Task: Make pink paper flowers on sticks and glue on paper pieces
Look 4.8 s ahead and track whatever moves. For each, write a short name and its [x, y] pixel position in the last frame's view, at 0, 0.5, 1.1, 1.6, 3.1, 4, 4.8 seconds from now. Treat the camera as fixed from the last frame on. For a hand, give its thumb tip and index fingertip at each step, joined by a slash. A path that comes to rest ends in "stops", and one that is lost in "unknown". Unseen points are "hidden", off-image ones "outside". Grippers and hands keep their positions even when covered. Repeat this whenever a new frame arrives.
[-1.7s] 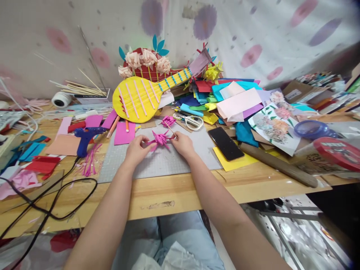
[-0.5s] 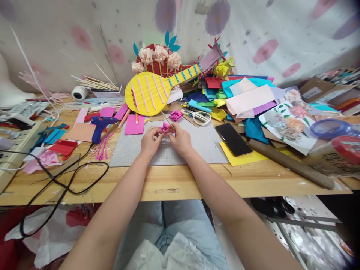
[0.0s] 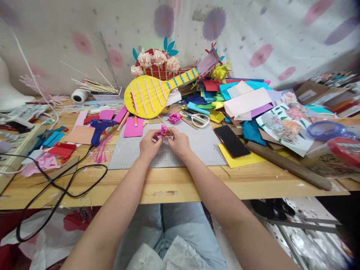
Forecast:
magenta paper flower: [164, 130] [162, 131] [163, 134] [162, 133] [160, 130] [160, 127] [157, 127]
thin wooden skewer: [165, 126] [165, 127] [160, 132] [174, 136] [171, 127] [159, 135] [159, 137]
left hand: [161, 137]/[162, 133] [158, 135]/[156, 132] [161, 132]/[162, 135] [157, 133]/[155, 135] [157, 133]/[157, 131] [158, 133]/[157, 132] [153, 130]/[150, 131]
right hand: [166, 137]/[164, 132] [167, 137]/[164, 133] [166, 139]/[161, 136] [175, 135]/[175, 129] [170, 129]/[170, 127] [162, 138]/[163, 139] [162, 139]/[161, 142]

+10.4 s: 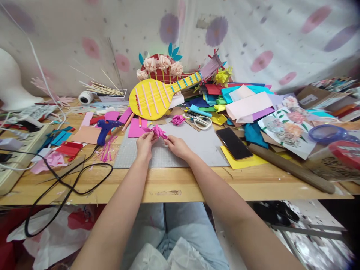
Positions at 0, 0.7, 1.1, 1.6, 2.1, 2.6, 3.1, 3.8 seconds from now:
magenta paper flower: [157, 132] [156, 131] [154, 130] [159, 134] [172, 127] [170, 130] stops
thin wooden skewer: [163, 139] [163, 139] [163, 139] [176, 125] [177, 124] [174, 126] stops
left hand: [154, 131]/[153, 132] [153, 131]/[150, 132] [152, 130]/[150, 131] [157, 133]/[154, 133] [164, 133]/[164, 137] [169, 135]/[169, 140] [169, 137]/[168, 140] [164, 135]/[161, 136]
right hand: [164, 141]/[163, 144] [164, 142]/[166, 145] [164, 143]/[167, 144] [175, 136]/[174, 129] [178, 133]/[177, 135] stops

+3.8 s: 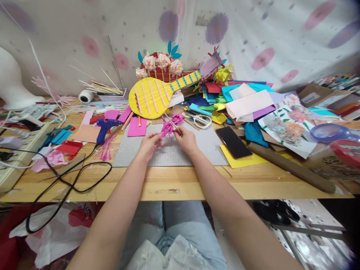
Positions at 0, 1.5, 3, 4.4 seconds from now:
magenta paper flower: [168, 128] [165, 130] [159, 124] [156, 126]
thin wooden skewer: [172, 124] [170, 124] [161, 135] [161, 136]
left hand: [163, 134]/[160, 135] [160, 134]/[160, 133] [157, 129]/[156, 130] [156, 132]/[154, 131]
right hand: [175, 132]/[174, 134] [172, 133]/[172, 131] [163, 139]/[164, 140] [165, 141]/[167, 142]

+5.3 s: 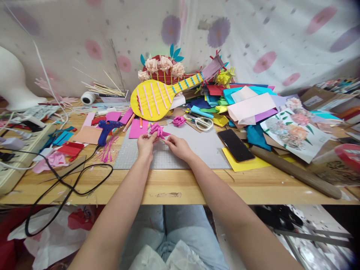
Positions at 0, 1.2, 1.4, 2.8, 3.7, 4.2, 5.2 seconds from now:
left hand: [157, 132]/[147, 134] [158, 132]/[149, 133] [158, 133]/[151, 133] [157, 130]/[156, 133] [158, 131]/[157, 133] [157, 130]/[156, 133] [154, 130]/[154, 132]

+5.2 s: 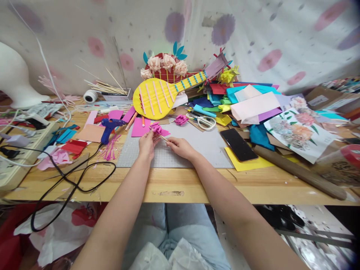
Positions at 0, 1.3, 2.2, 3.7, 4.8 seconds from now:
magenta paper flower: [157, 130] [175, 128] [173, 131] [171, 130] [169, 128]
thin wooden skewer: [164, 139] [174, 125] [171, 128] [163, 133] [165, 131]
left hand: [156, 128]/[156, 131] [167, 134]/[166, 136] [171, 139]/[168, 136] [166, 135]/[164, 134] [164, 135]/[164, 134]
right hand: [167, 143]/[167, 147] [176, 136]/[180, 139] [174, 139]/[177, 141] [173, 139]/[170, 139] [174, 138]/[173, 138]

